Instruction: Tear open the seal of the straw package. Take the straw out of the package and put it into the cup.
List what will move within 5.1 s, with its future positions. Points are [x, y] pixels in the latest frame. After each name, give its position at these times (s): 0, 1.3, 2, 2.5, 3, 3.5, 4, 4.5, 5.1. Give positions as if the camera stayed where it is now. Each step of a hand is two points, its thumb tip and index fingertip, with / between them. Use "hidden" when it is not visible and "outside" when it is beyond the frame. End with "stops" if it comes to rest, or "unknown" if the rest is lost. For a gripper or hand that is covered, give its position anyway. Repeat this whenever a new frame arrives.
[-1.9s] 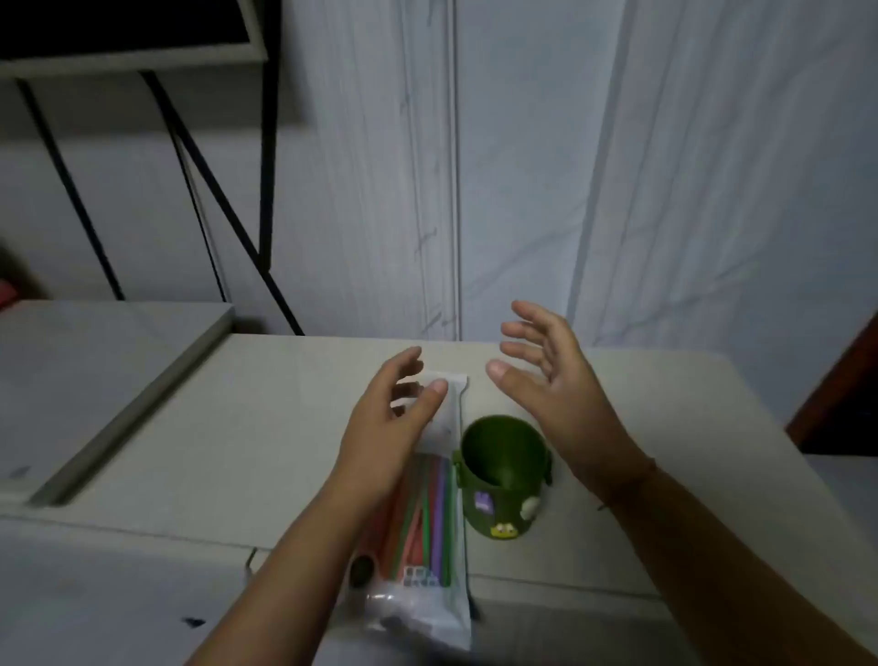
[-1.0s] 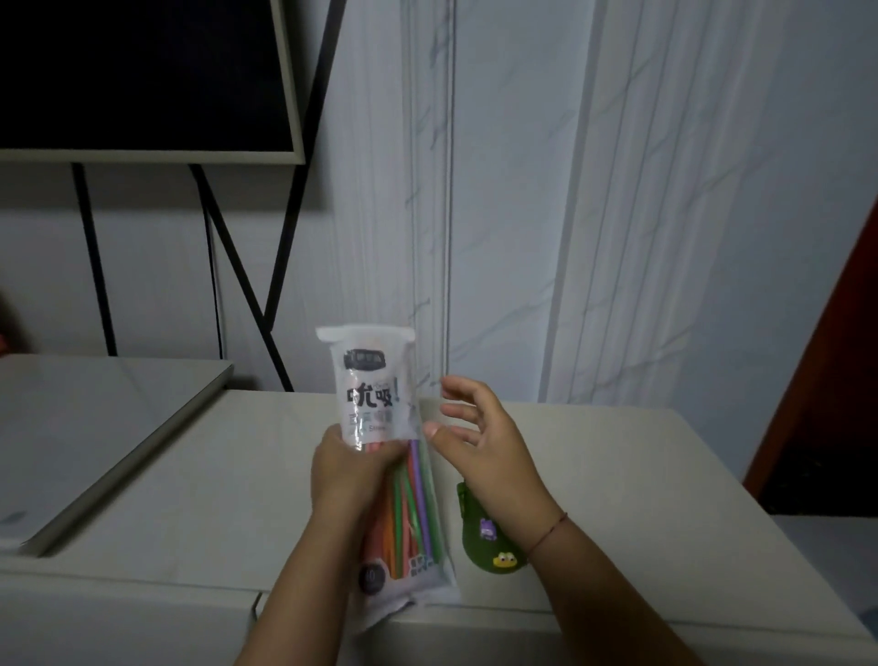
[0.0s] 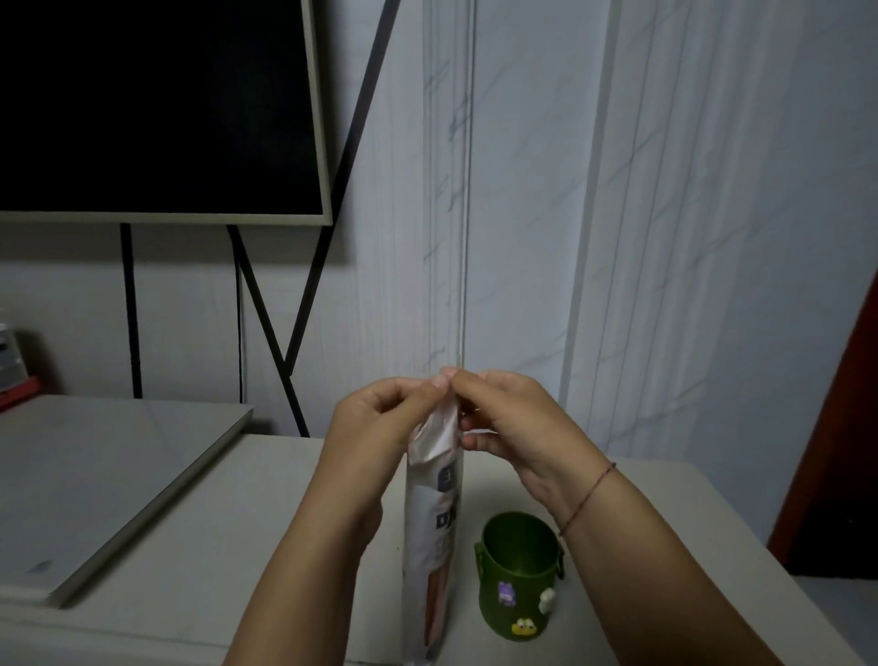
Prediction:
plastic straw package: [432, 522] [457, 523] [442, 519] [422, 521] [426, 481] [450, 462] [467, 432] [425, 445] [369, 451]
left hand: [447, 377]/[456, 392] [460, 409]/[468, 430] [398, 399]/[403, 420] [407, 394]/[413, 422] [445, 484]/[443, 454] [421, 437]/[400, 412] [494, 471]/[512, 507] [432, 441]/[444, 427] [399, 440]/[393, 427]
right hand: [439, 369]/[436, 396] [468, 406]/[471, 422] [506, 400]/[512, 418] [430, 515]/[419, 419] [427, 451]/[441, 412] [468, 420]/[478, 402] [513, 394]/[515, 393] [473, 421]/[481, 403] [489, 434]/[505, 413]

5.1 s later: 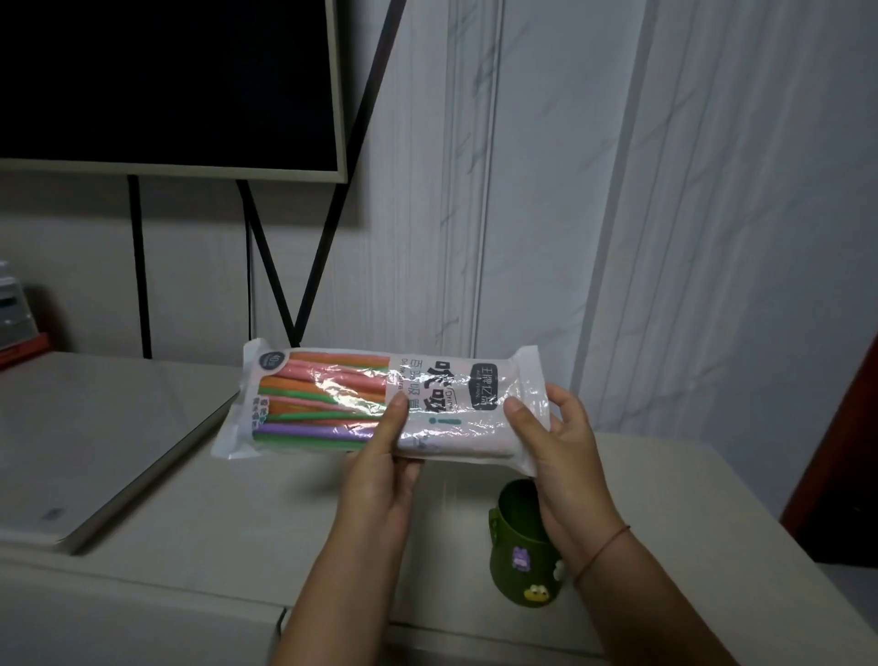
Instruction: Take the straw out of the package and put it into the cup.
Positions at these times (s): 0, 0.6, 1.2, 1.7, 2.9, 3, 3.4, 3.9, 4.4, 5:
plastic straw package: [388, 405] [358, 387] [348, 390] [370, 382] [385, 358] [385, 354] [370, 432] [340, 442] [331, 460] [336, 474]
green and blue straw bunch: hidden hidden hidden hidden hidden hidden hidden [505, 427] [526, 440] [562, 440]
left hand: [415, 401]/[409, 389] [415, 405]/[416, 355] [469, 426]/[448, 385] [484, 431]/[461, 395] [500, 442]/[468, 385] [503, 445]/[469, 388] [445, 420]/[430, 404] [420, 425]/[396, 416] [418, 438]/[392, 430] [422, 447]/[397, 437]
right hand: [510, 397]/[526, 378] [479, 431]/[460, 418] [506, 416]/[486, 417] [519, 408]/[489, 409] [505, 425]/[472, 423] [511, 426]/[475, 424] [509, 428]/[497, 421] [530, 425]/[526, 421] [562, 431]/[552, 427] [609, 421]/[607, 421]

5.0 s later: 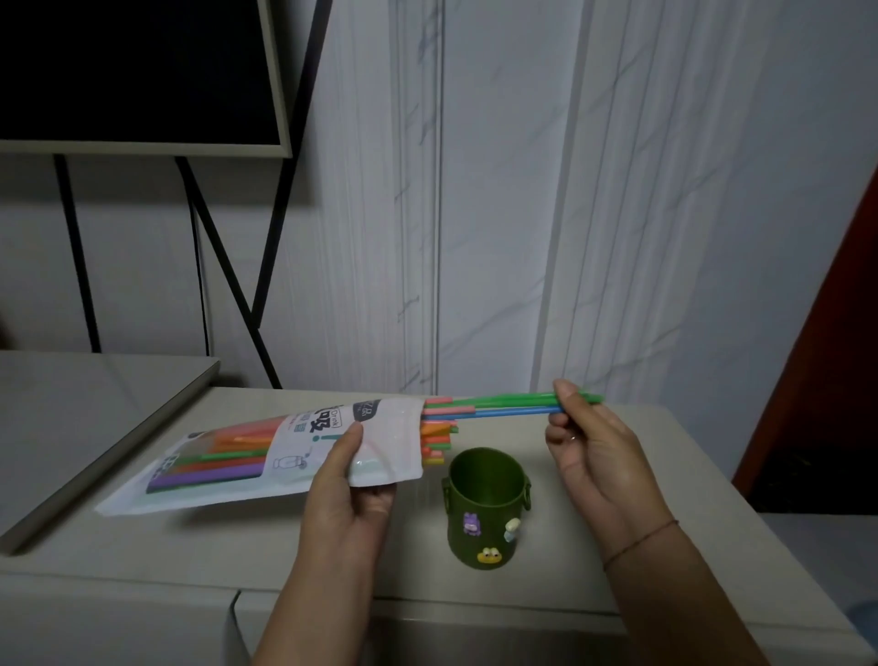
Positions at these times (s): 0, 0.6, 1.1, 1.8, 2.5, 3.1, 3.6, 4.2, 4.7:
plastic straw package: [281, 453] [258, 456] [281, 454] [273, 451] [236, 464] [264, 458] [270, 457] [281, 447] [270, 451]
green and blue straw bunch: [508, 405] [528, 400] [498, 402] [524, 403] [608, 409] [546, 421] [522, 411] [543, 398] [543, 398]
left hand: [368, 421]/[347, 413] [346, 421]/[325, 416] [366, 423]/[347, 417] [369, 428]/[344, 423] [335, 430]/[312, 430] [362, 431]/[338, 431] [366, 431]/[342, 431] [383, 427]/[356, 418] [367, 424]/[344, 417]
right hand: [552, 384]/[550, 384] [554, 372]/[533, 374] [481, 388]/[476, 390] [495, 388]/[484, 389] [602, 385]/[596, 393] [522, 413]/[517, 419] [485, 427]/[484, 425] [455, 427]/[456, 420] [466, 416]/[462, 412]

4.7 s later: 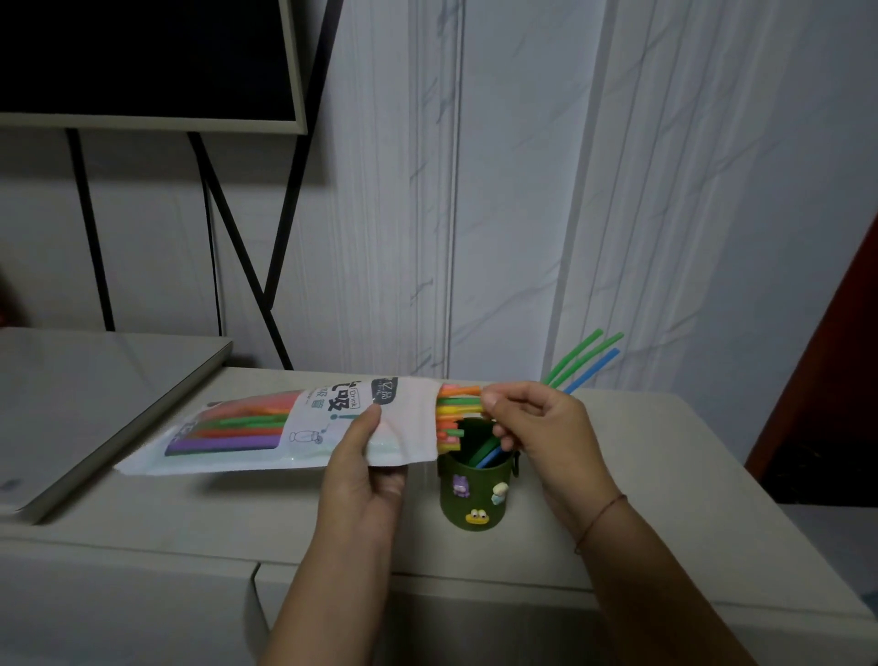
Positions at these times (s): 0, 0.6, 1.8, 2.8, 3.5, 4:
plastic straw package: [291, 427] [283, 438] [242, 451] [213, 453] [226, 449] [235, 445]
pink, green and yellow straw bunch: [466, 402] [499, 386] [536, 384] [622, 397] [593, 411] [558, 401]
purple and orange straw bunch: hidden [443, 393] [432, 392] [403, 388] [416, 392] [432, 397]
left hand: [387, 402]/[363, 395] [370, 403]/[348, 401] [331, 412]/[311, 412] [305, 410]/[285, 412] [319, 410]/[299, 407] [331, 408]/[310, 410]
right hand: [487, 396]/[482, 392] [529, 371]/[522, 365] [601, 356]/[590, 360] [674, 360]/[671, 369] [620, 370]/[615, 388] [526, 408]/[525, 410]

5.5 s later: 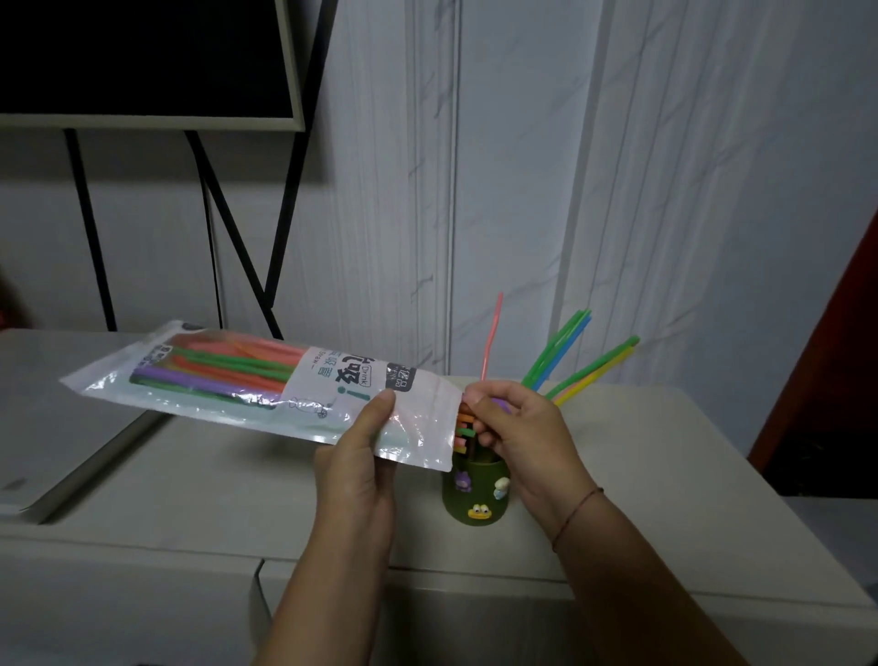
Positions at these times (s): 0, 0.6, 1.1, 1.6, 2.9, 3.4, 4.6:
plastic straw package: [281, 393] [287, 426] [272, 427] [250, 440] [293, 424] [293, 399] [297, 426]
purple and orange straw bunch: [487, 404] [504, 393] [533, 393] [572, 386] [541, 403] [514, 430] [514, 430]
left hand: [395, 394]/[369, 372] [376, 403]/[353, 395] [362, 403]/[339, 398] [342, 406]/[319, 402] [386, 409]/[362, 404] [398, 401]/[374, 379] [379, 399]/[361, 393]
right hand: [468, 392]/[464, 392] [487, 387]/[480, 375] [535, 373]/[523, 377] [557, 370]/[548, 375] [526, 399]/[520, 416] [486, 391]/[463, 409] [516, 370]/[510, 368]

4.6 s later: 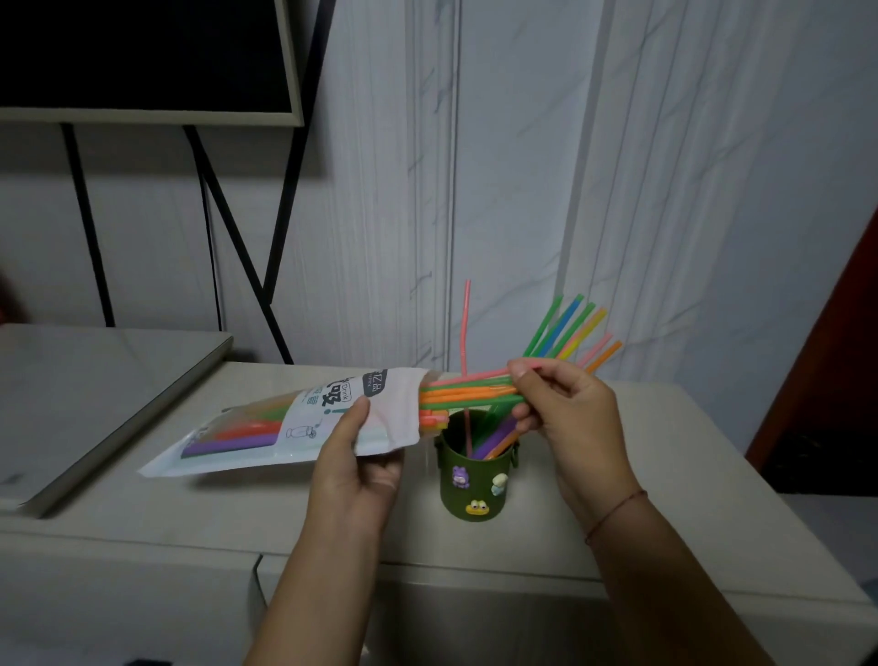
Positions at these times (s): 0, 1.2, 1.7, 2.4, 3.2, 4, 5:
plastic straw package: [295, 422] [299, 419] [271, 427] [290, 422] [273, 426] [284, 421] [286, 338]
orange and green straw bunch: [473, 394] [460, 401] [478, 391] [527, 392] [608, 391] [546, 395] [564, 379]
left hand: [377, 395]/[359, 390] [388, 402]/[364, 393] [360, 398]/[337, 399] [376, 402]/[351, 401] [365, 402]/[338, 400] [382, 403]/[356, 399] [435, 390]/[395, 353]
right hand: [514, 367]/[508, 365] [474, 394]/[470, 388] [538, 368]/[534, 366] [521, 374]/[510, 377] [584, 379]/[578, 386] [501, 419]/[522, 426] [485, 401]/[454, 404]

